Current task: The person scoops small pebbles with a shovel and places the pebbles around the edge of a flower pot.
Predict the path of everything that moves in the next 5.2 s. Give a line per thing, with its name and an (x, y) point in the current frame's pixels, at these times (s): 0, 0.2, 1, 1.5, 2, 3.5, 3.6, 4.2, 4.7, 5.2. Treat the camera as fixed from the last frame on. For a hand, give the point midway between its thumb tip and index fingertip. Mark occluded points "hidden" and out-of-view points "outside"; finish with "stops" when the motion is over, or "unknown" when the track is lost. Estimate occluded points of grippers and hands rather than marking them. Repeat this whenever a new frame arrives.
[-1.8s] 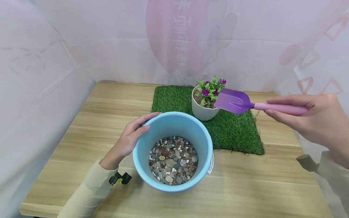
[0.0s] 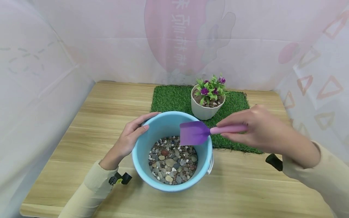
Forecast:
purple shovel with pink handle: (210, 131) (206, 133) (195, 140) (192, 145) (184, 144) (175, 145) (174, 147) (170, 148) (171, 147) (171, 151)
right hand: (215, 134) (210, 136) (195, 143) (188, 146) (183, 145) (171, 147) (171, 147) (167, 148) (170, 147) (172, 151)

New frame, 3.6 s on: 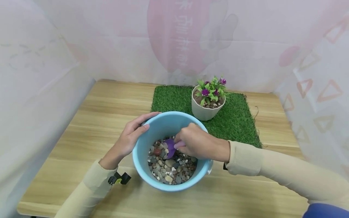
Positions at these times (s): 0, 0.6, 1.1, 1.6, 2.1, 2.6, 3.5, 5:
purple shovel with pink handle: (174, 147) (171, 148) (172, 147) (171, 150) (175, 147) (185, 143) (204, 137) (229, 129)
scoop of small mixed pebbles: hidden (157, 151) (154, 152) (153, 153) (152, 150) (159, 145) (177, 135) (201, 122)
right hand: (171, 146) (167, 148) (171, 146) (172, 151) (180, 147) (192, 144) (212, 139) (238, 132)

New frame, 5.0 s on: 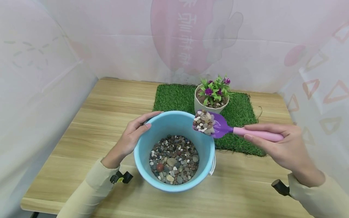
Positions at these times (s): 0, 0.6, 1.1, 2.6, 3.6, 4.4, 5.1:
purple shovel with pink handle: (232, 130) (242, 127) (246, 127) (242, 120) (240, 112) (240, 106) (240, 100)
scoop of small mixed pebbles: (204, 122) (215, 117) (220, 116) (222, 109) (223, 103) (224, 101) (224, 99)
right hand: (242, 133) (253, 131) (255, 131) (246, 122) (242, 114) (238, 106) (237, 101)

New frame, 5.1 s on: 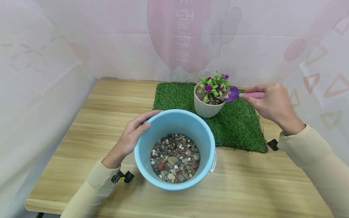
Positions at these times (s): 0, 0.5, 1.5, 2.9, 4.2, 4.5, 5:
purple shovel with pink handle: (239, 96) (240, 92) (237, 86) (254, 83) (259, 94) (249, 99) (233, 109)
right hand: (237, 97) (237, 94) (235, 88) (252, 88) (263, 99) (255, 106) (242, 116)

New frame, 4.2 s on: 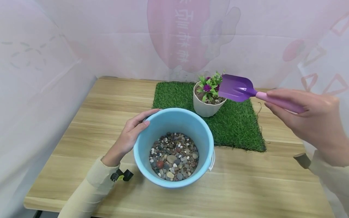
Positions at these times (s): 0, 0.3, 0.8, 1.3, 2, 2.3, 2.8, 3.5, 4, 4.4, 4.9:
purple shovel with pink handle: (257, 94) (247, 99) (231, 110) (212, 126) (200, 133) (195, 136) (187, 138) (176, 140) (170, 146) (170, 147) (173, 147)
scoop of small mixed pebbles: hidden hidden hidden hidden hidden hidden hidden (164, 144) (157, 149) (155, 151) (153, 153)
right hand: (261, 99) (253, 107) (240, 116) (213, 130) (199, 138) (195, 138) (185, 136) (171, 140) (167, 146) (167, 148) (175, 148)

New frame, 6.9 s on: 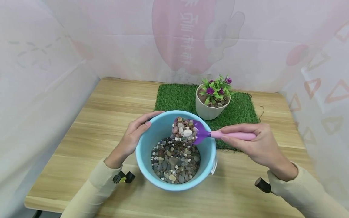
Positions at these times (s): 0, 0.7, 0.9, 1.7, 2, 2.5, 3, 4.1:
purple shovel with pink handle: (210, 134) (222, 130) (226, 130) (242, 126) (244, 126) (244, 127) (241, 123) (237, 114)
scoop of small mixed pebbles: (184, 131) (197, 125) (200, 123) (218, 116) (220, 116) (222, 117) (222, 113) (221, 105)
right hand: (218, 136) (230, 133) (234, 132) (250, 129) (251, 130) (249, 130) (246, 126) (239, 116)

